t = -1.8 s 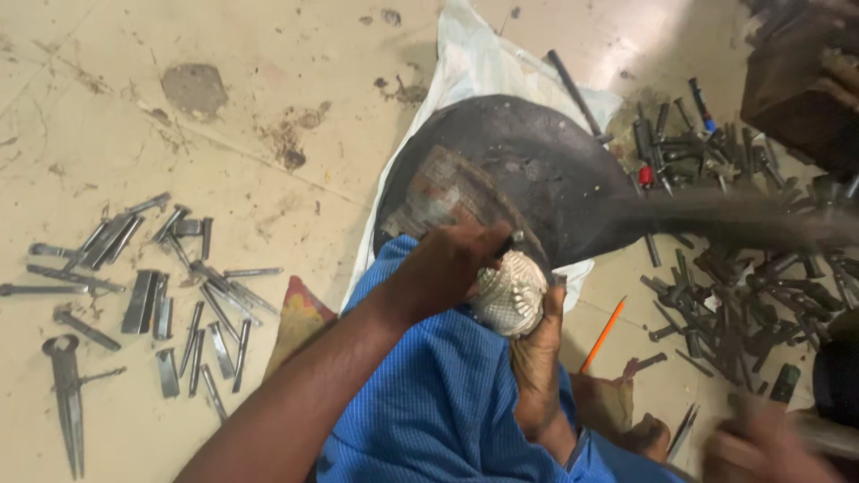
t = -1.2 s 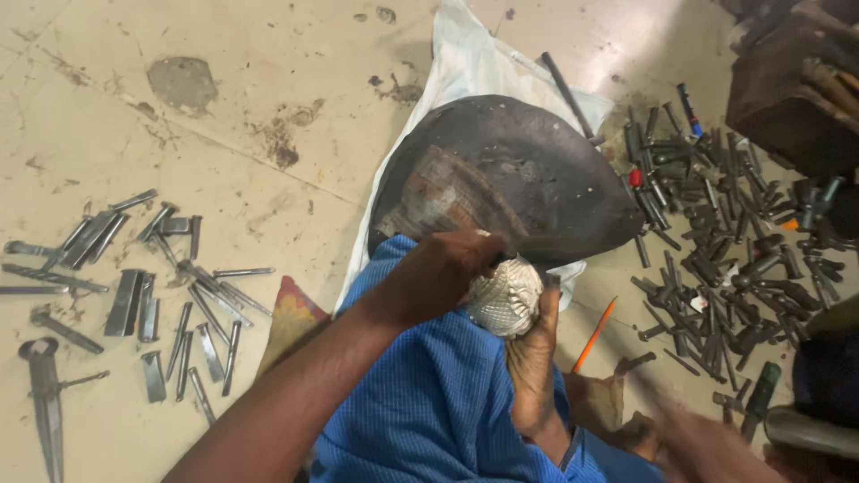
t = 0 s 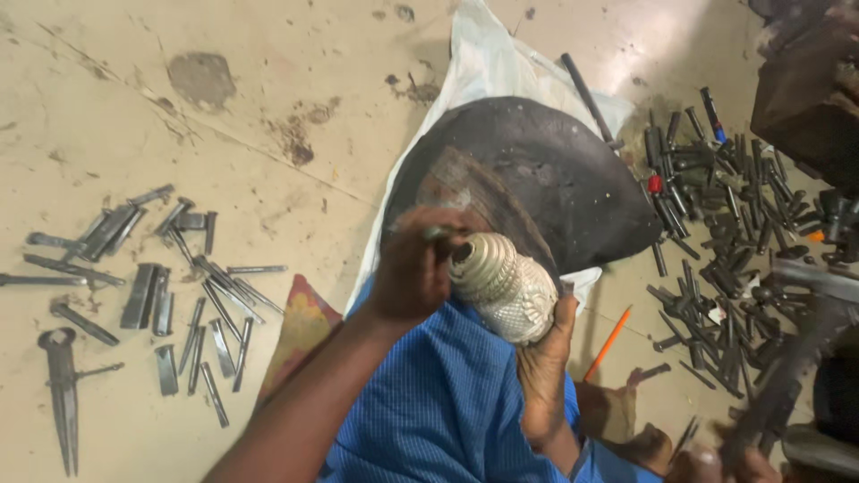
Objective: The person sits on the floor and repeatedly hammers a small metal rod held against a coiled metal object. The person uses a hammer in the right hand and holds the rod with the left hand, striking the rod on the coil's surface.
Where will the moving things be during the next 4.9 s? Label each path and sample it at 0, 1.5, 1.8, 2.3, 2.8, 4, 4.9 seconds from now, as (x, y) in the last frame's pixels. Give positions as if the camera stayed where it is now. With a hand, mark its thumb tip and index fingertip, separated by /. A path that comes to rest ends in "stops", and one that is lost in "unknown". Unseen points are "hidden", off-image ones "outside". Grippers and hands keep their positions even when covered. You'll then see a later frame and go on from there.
dark metal hammer: (789, 369) (577, 242) (601, 213) (722, 75) (631, 167) (606, 220) (608, 253)
slim steel punch: (438, 239) (471, 191) (472, 189) (479, 193) (485, 197) (486, 210) (492, 217)
left hand: (455, 238)/(456, 228) (477, 207)/(471, 188) (481, 213)/(464, 192) (484, 218)/(469, 196) (492, 218)/(483, 188) (488, 229)/(490, 184) (489, 238)/(495, 206)
right hand: (639, 342)/(606, 310) (602, 312)/(600, 274) (635, 279)/(632, 237) (687, 187)/(664, 143) (705, 221)/(690, 200) (695, 289)/(696, 244) (688, 351)/(685, 306)

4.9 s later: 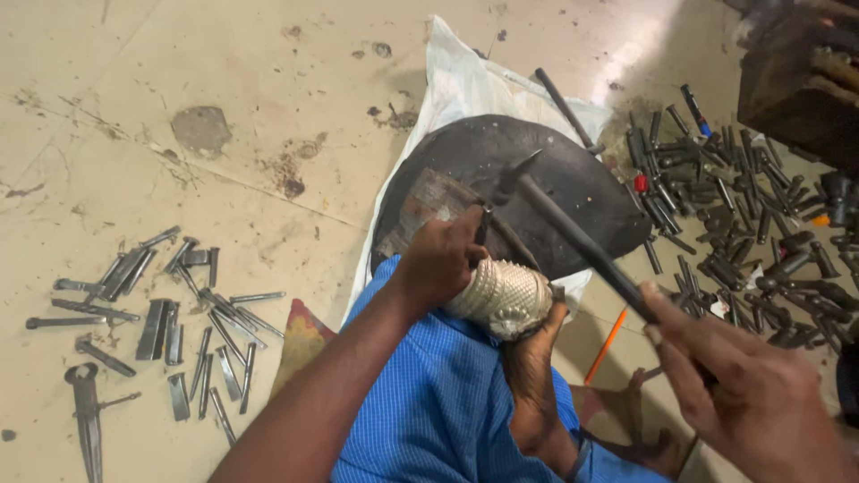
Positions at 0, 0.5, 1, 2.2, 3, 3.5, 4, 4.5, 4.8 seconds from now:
dark metal hammer: (593, 255) (743, 204) (674, 252) (742, 296) (665, 341) (668, 358) (641, 294) (568, 244) (543, 236)
slim steel punch: (482, 229) (485, 237) (490, 242) (495, 265) (505, 278) (476, 245) (453, 216) (428, 219) (406, 222)
left hand: (481, 250)/(484, 219) (486, 251)/(487, 221) (488, 258)/(488, 231) (489, 280)/(492, 258) (492, 284)/(498, 274) (476, 304)/(489, 289) (466, 225)/(468, 222) (442, 223)/(439, 216) (424, 227)/(418, 219)
right hand: (680, 346)/(673, 301) (711, 334)/(716, 290) (729, 370)/(736, 336) (695, 414)/(696, 372) (700, 416)/(703, 386) (711, 415)/(719, 395) (570, 353)/(599, 346) (517, 285)/(545, 282) (515, 285)/(535, 276)

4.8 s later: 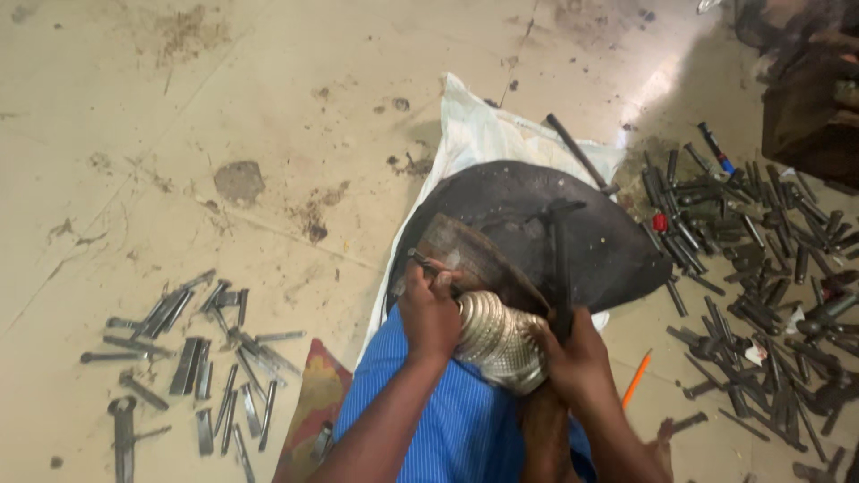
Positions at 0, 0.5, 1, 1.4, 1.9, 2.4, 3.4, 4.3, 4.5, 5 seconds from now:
dark metal hammer: (562, 275) (602, 292) (614, 256) (668, 226) (601, 308) (750, 283) (625, 354) (654, 393) (644, 405) (641, 426)
slim steel punch: (424, 262) (491, 244) (481, 254) (488, 264) (497, 270) (508, 277) (518, 300) (524, 319) (483, 344) (399, 397)
left hand: (442, 267)/(436, 259) (493, 265)/(483, 250) (487, 276)/(476, 240) (492, 281)/(489, 244) (488, 291)/(500, 252) (503, 298)/(510, 260) (503, 311)/(516, 289) (505, 323)/(527, 316) (503, 324)/(522, 322) (508, 337)/(512, 337)
right hand: (535, 324)/(556, 316) (621, 363)/(624, 333) (653, 337)/(641, 281) (681, 365)/(680, 305) (677, 407)/(672, 352) (736, 417)/(734, 366) (730, 441)/(734, 412) outside/(757, 455) outside/(752, 462) outside/(749, 482)

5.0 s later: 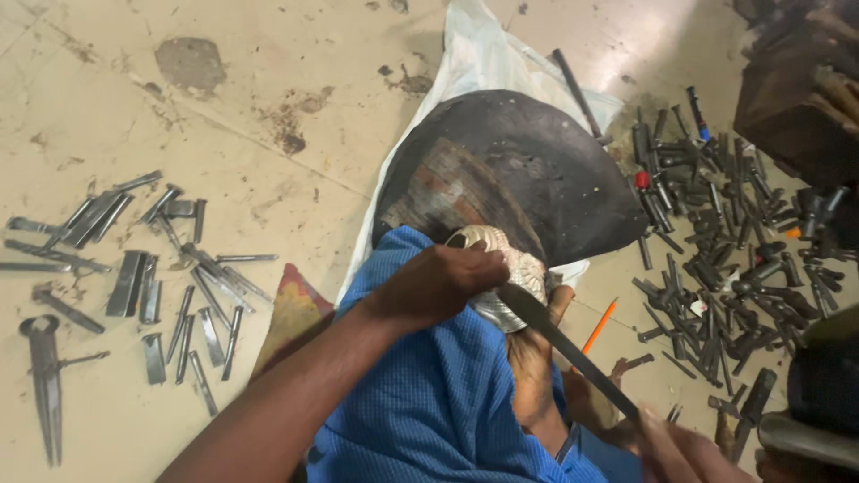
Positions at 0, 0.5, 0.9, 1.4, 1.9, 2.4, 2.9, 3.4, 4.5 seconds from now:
dark metal hammer: (585, 365) (650, 325) (591, 327) (583, 325) (599, 324) (755, 304) stops
embossed silver vessel with coiled ridges: (505, 279) (505, 279) (505, 279) (500, 281) (515, 260) (526, 251) (530, 248) (537, 251) (539, 261)
slim steel punch: (367, 331) (289, 370) hidden hidden hidden hidden hidden hidden hidden
left hand: (489, 279)/(494, 278) (267, 367)/(263, 347) (267, 343)/(257, 329) (426, 303)/(455, 219) (477, 254)/(445, 193) (483, 182)/(470, 200) (504, 174)/(476, 191) (532, 189)/(502, 193) (489, 247)/(471, 199)
right hand: (654, 443)/(664, 412) (635, 384)/(653, 365) (544, 368)/(563, 337) (519, 366)/(533, 330) (519, 346)/(535, 321) (488, 294)/(520, 239) (500, 293)/(536, 242) (477, 297)/(534, 266) (468, 308)/(521, 280)

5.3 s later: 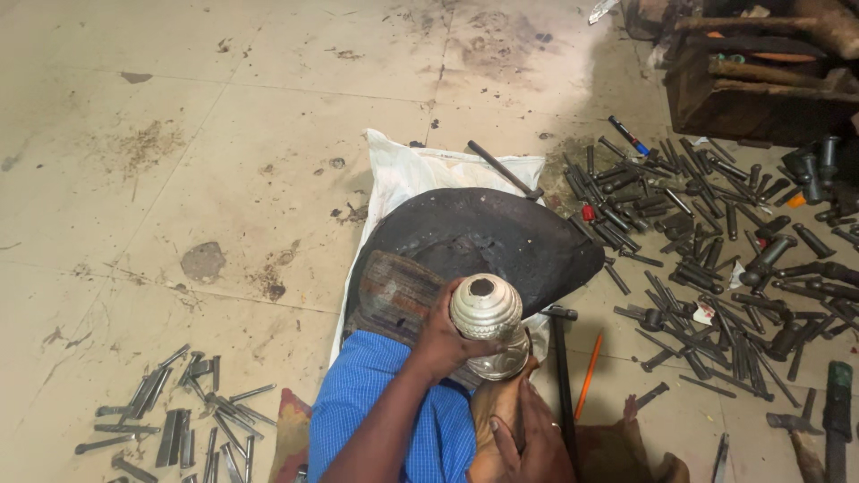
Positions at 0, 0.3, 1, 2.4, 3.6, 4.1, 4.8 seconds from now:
dark metal hammer: (564, 376) (564, 376) (564, 376) (564, 376) (564, 376) (564, 376) (582, 356)
embossed silver vessel with coiled ridges: (489, 323) (483, 340) (465, 368) (462, 368) (469, 357) (469, 362) (476, 360)
left hand: (501, 350)/(471, 282) (487, 373)/(470, 290) (464, 402)/(441, 324) (485, 425)/(457, 343) (492, 399)/(495, 327) (479, 410)/(453, 304) (207, 427)/(183, 406)
right hand: (494, 420)/(527, 377) (502, 420)/(544, 378) (511, 425)/(538, 387) (525, 449)/(527, 409) (496, 422)/(487, 392) (519, 477)/(517, 449) (548, 377)/(556, 354)

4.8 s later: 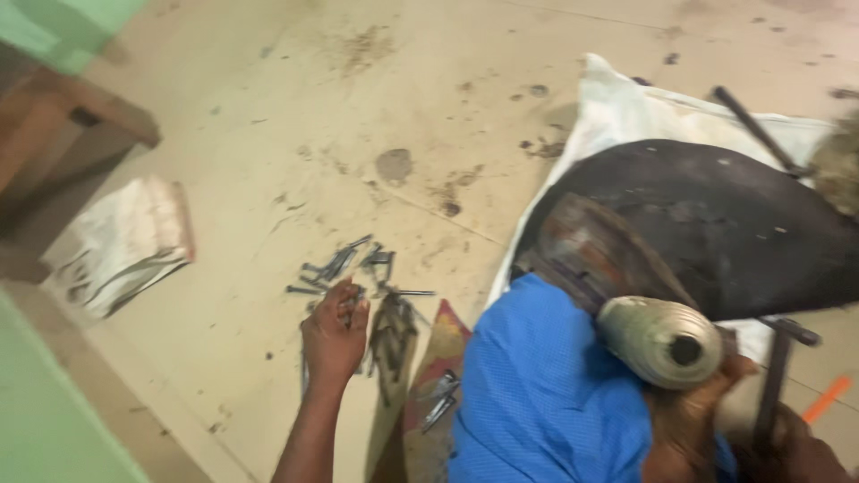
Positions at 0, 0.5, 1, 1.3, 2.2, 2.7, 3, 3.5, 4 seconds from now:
dark metal hammer: (774, 386) (797, 381) (849, 395) (851, 401) (795, 386) (769, 380) (781, 365) (768, 366) (766, 374)
thick steel punch: hidden (456, 382) (413, 369) (497, 310) (630, 316) (633, 311) (638, 311) (643, 311) (649, 308)
left hand: (366, 307)/(352, 283) (447, 380)/(448, 366) (422, 370)/(418, 355) (499, 323)/(499, 298) (623, 313)/(634, 272) (630, 306)/(637, 270) (630, 305)/(641, 268) (630, 309)/(655, 262) (626, 307)/(668, 253)
right hand: (703, 390)/(723, 370) (676, 336)/(703, 323) (837, 466)/(853, 449) outside outside/(849, 436) outside/(843, 447) outside/(849, 444) outside outside

